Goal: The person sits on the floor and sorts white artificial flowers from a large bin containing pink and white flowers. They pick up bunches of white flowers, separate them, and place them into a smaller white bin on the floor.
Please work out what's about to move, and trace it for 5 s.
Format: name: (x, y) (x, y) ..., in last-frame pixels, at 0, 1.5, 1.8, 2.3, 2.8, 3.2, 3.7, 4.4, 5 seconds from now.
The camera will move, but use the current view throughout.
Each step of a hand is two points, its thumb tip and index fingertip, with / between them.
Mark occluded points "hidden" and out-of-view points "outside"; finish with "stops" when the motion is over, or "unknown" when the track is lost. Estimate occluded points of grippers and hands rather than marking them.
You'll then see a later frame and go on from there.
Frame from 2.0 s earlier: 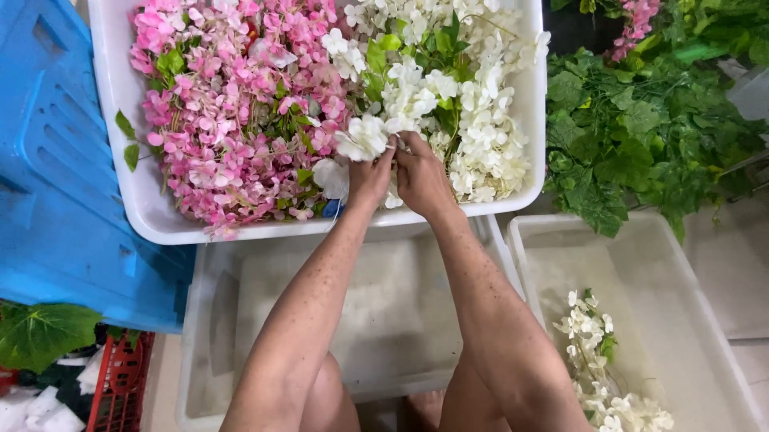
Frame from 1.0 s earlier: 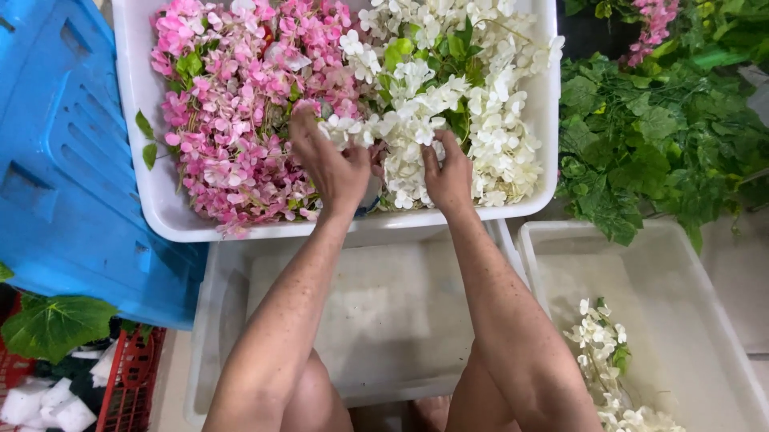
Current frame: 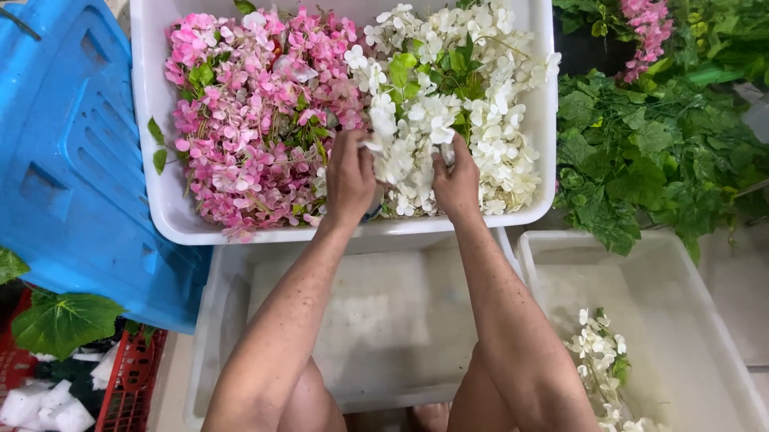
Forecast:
white artificial flower sprig: (406, 132) (386, 141) (398, 149) (385, 146) (378, 151) (387, 152) (388, 139) (395, 116) (399, 123)
left hand: (367, 146)/(374, 141) (338, 152)/(331, 116) (375, 163)/(387, 164) (371, 170)/(363, 146) (354, 165)/(363, 128) (367, 171)/(370, 152) (363, 154)/(365, 150) (356, 139)/(357, 136) (358, 157)/(355, 159)
right hand: (436, 157)/(445, 132) (416, 161)/(420, 158) (414, 162)/(415, 159) (405, 168)/(412, 144) (399, 180)/(382, 145) (413, 154)/(398, 149) (407, 152)/(413, 140) (438, 137)/(436, 123) (425, 155)/(423, 148)

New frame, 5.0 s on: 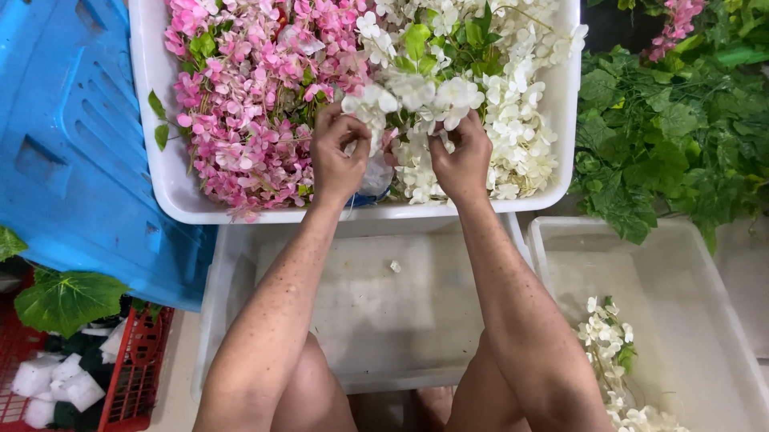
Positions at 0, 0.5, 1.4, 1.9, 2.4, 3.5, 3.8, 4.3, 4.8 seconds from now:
white artificial flower sprig: (411, 98) (413, 79) (430, 87) (441, 90) (424, 107) (432, 141) (461, 151) (601, 224) (767, 363)
left hand: (365, 135)/(363, 137) (375, 137)/(382, 114) (400, 160)/(410, 117) (382, 164)/(407, 112) (377, 149)/(387, 120) (392, 161)/(395, 107) (415, 173)/(426, 123) (539, 218)/(570, 175) (680, 322)/(737, 307)
right hand: (438, 134)/(436, 126) (437, 130)/(440, 94) (424, 135)/(430, 108) (431, 136)/(445, 102) (420, 144)/(412, 100) (474, 146)/(468, 133) (507, 166)/(510, 150) (647, 250)/(665, 236) outside

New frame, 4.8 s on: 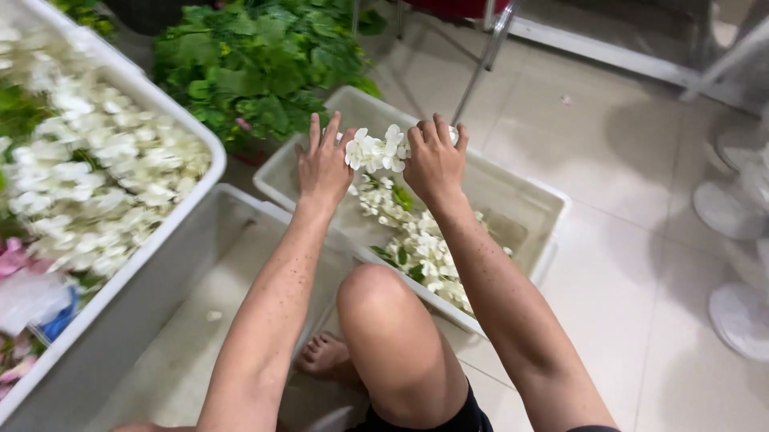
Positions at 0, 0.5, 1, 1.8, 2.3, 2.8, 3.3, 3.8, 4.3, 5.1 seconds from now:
white artificial flower sprig: (377, 149) (456, 178) (458, 211) (465, 210) hidden hidden hidden hidden hidden hidden
white artificial flower sprig: hidden hidden hidden hidden hidden hidden hidden hidden (6, 222) outside
left hand: (344, 166)/(352, 132) (427, 184)/(439, 157) (447, 226)/(445, 206) (464, 198)/(459, 171) (446, 143)/(438, 110) (293, 124)/(268, 82) (99, 204)/(52, 177) (8, 281)/outside (22, 262)/(6, 248) outside
right hand: (413, 160)/(414, 136) (476, 192)/(490, 171) (468, 236)/(480, 212) (481, 196)/(501, 182) (463, 135)/(485, 109) (307, 130)/(326, 84) (114, 200)/(121, 148) (23, 277)/(19, 245) (31, 272)/(28, 245) (54, 279)/(42, 251)

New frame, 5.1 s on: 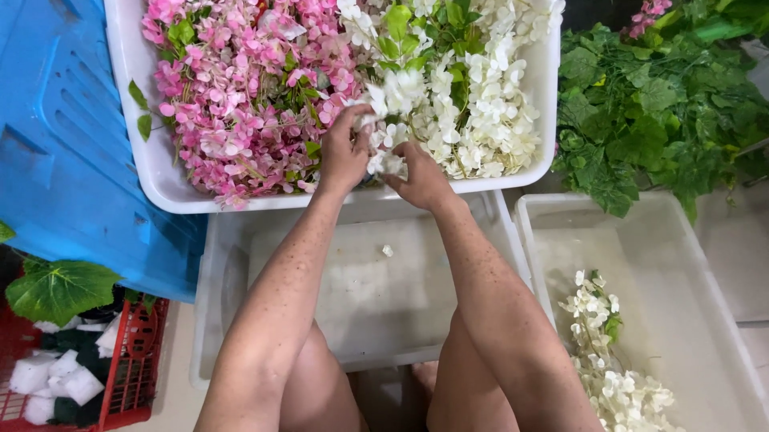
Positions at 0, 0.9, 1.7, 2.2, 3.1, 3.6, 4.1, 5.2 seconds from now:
white artificial flower sprig: (390, 118) (375, 127) (399, 103) (405, 99) (389, 118) (388, 142) (392, 147) (565, 186)
left hand: (364, 129)/(372, 112) (342, 122)/(348, 130) (370, 155)/(360, 124) (383, 162)/(370, 123) (364, 136)/(351, 119) (350, 150)/(371, 131) (372, 162)/(376, 128) (497, 161)/(537, 114)
right hand: (387, 179)/(397, 153) (414, 163)/(415, 145) (404, 156)/(406, 142) (405, 139)/(406, 139) (380, 163)/(389, 137) (391, 154)/(393, 116) (411, 157)/(408, 142) (624, 194)/(638, 166)

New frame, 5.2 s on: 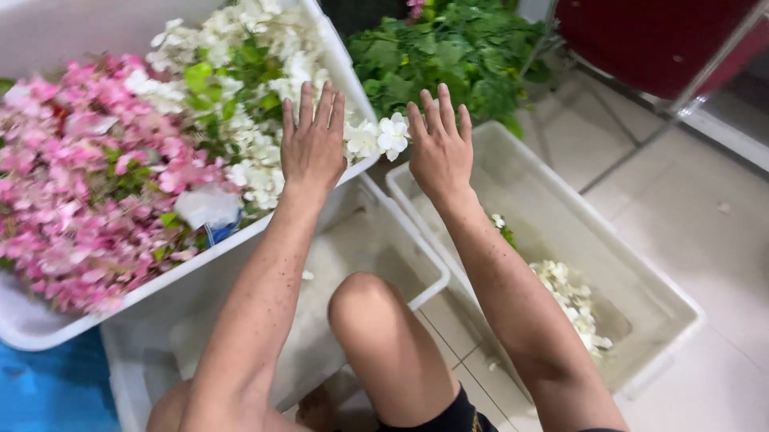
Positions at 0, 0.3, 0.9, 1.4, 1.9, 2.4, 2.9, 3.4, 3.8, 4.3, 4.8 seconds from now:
white artificial flower sprig: (376, 137) (476, 148) (618, 229) (598, 276) (579, 292) (583, 294) (611, 298) hidden hidden hidden hidden
left hand: (328, 141)/(336, 94) (426, 139)/(443, 94) (565, 212)/(597, 174) (556, 264)/(586, 243) (562, 308)/(571, 277) (570, 314)/(577, 277) (628, 281)/(642, 245) (656, 216)/(679, 175) (563, 152)/(571, 102) (367, 152)/(357, 109) (275, 184)/(258, 147)
right hand: (416, 125)/(412, 102) (520, 150)/(519, 128) (660, 246)/(667, 216) (624, 305)/(629, 281) (575, 318)/(597, 302) (572, 312)/(604, 299) (638, 283)/(662, 267) (675, 214)/(708, 187) (578, 150)/(602, 114) (374, 147)/(380, 112) (275, 172)/(272, 144)

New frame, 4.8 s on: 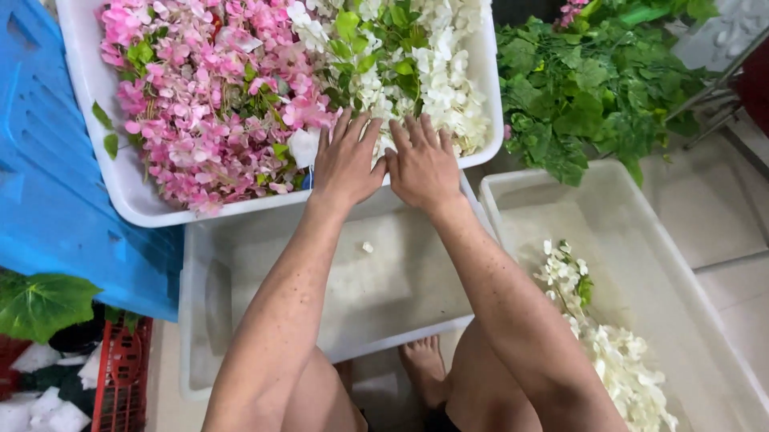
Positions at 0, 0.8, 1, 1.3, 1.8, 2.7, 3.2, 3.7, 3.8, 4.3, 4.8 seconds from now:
white flower sprig with green leaves: hidden (360, 101) (363, 103) (360, 95) (347, 85) (336, 96) (345, 97) (341, 96) (346, 93) (343, 107) (324, 101)
left hand: (381, 161)/(378, 119) (359, 172)/(358, 149) (359, 171)/(361, 150) (357, 155)/(367, 132) (348, 122)/(355, 94) (328, 115)/(298, 72) (362, 159)/(356, 132) (343, 151)/(333, 118) (338, 149)/(333, 119) (318, 122)/(324, 104) (309, 131)/(321, 132)
right hand: (387, 150)/(393, 121) (364, 165)/(364, 150) (367, 166)/(369, 145) (372, 139)/(363, 112) (363, 142)/(358, 103) (376, 123)/(377, 134) (380, 119)/(374, 134) (391, 110)/(378, 121) (396, 107)/(383, 115) (384, 142)/(386, 147) (371, 142)/(374, 130)

